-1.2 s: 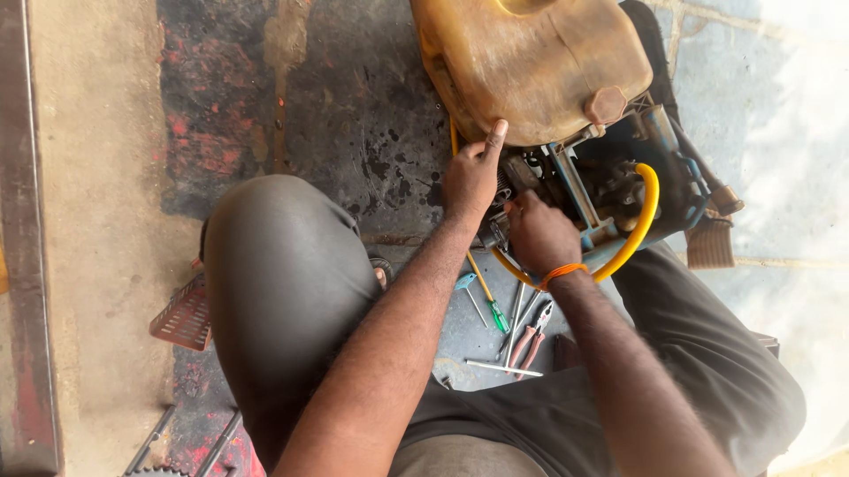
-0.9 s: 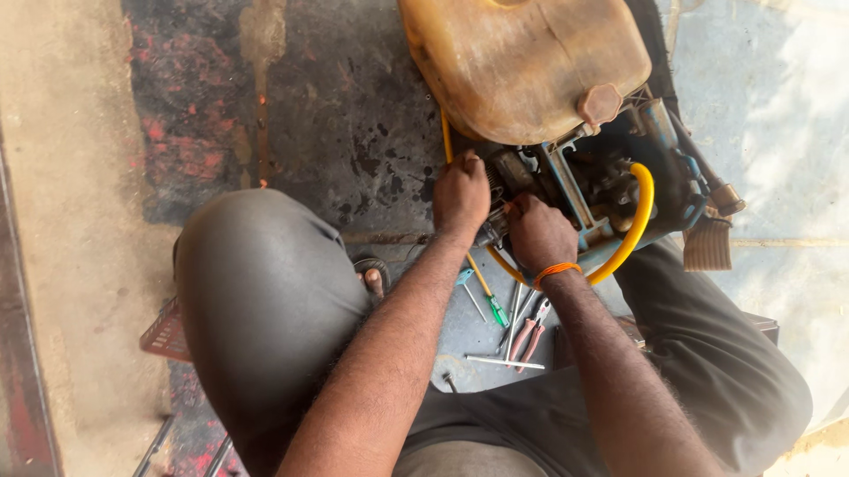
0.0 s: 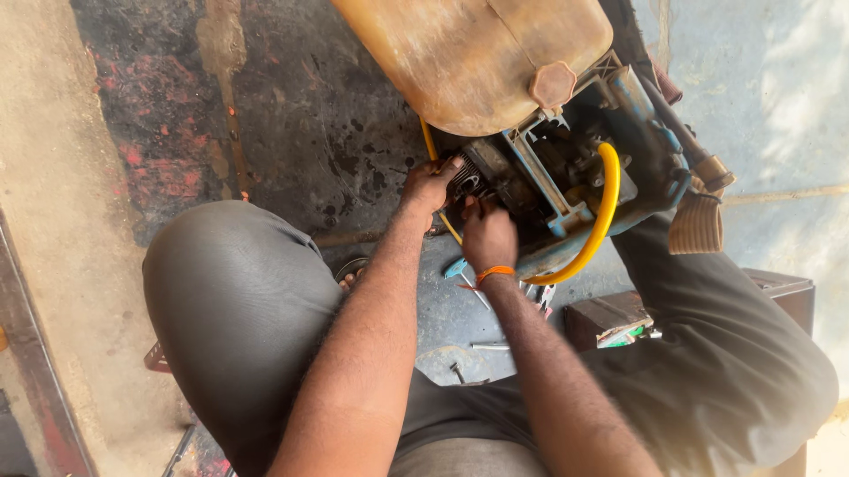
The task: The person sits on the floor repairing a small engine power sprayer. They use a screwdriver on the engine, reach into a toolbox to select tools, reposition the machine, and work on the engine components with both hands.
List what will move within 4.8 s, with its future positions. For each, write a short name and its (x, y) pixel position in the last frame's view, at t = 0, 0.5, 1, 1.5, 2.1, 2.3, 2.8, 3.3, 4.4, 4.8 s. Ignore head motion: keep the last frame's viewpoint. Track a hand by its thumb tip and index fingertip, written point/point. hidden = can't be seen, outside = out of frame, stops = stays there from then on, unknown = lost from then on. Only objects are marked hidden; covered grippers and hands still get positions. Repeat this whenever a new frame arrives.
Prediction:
small metal hex key: hidden hidden hidden (464, 202) (465, 193) (463, 190) (472, 181) (495, 185) (480, 183) (475, 183)
right hand: (470, 199)/(472, 213) (478, 188)/(469, 211) (473, 186)/(471, 206) (466, 198)/(454, 214) (466, 183)/(449, 199) (461, 183)/(439, 199) (466, 185)/(472, 189) (494, 195)/(500, 205) (475, 195)/(478, 193) (468, 204)/(472, 200)

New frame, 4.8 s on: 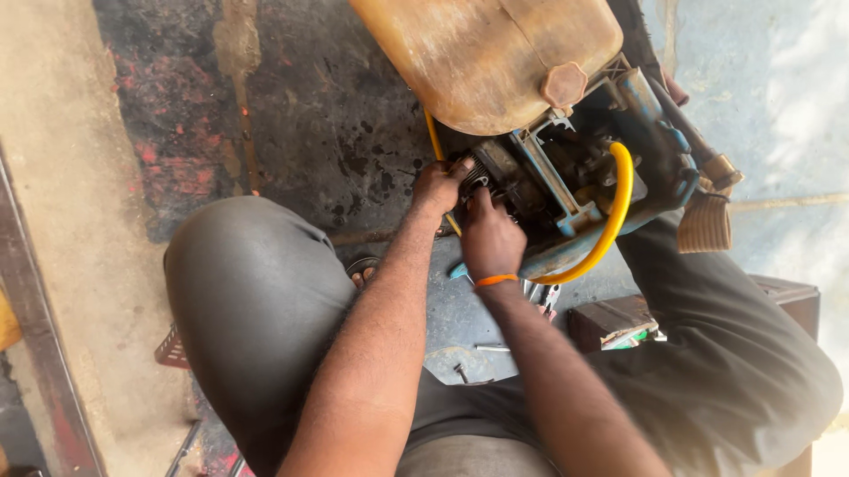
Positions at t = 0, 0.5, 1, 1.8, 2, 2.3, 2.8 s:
right hand: (475, 206)/(479, 202) (479, 199)/(480, 193) (483, 195)/(482, 189) (482, 209)/(478, 191) (492, 189)/(492, 187) (486, 181)/(482, 176) (487, 206)/(482, 190)

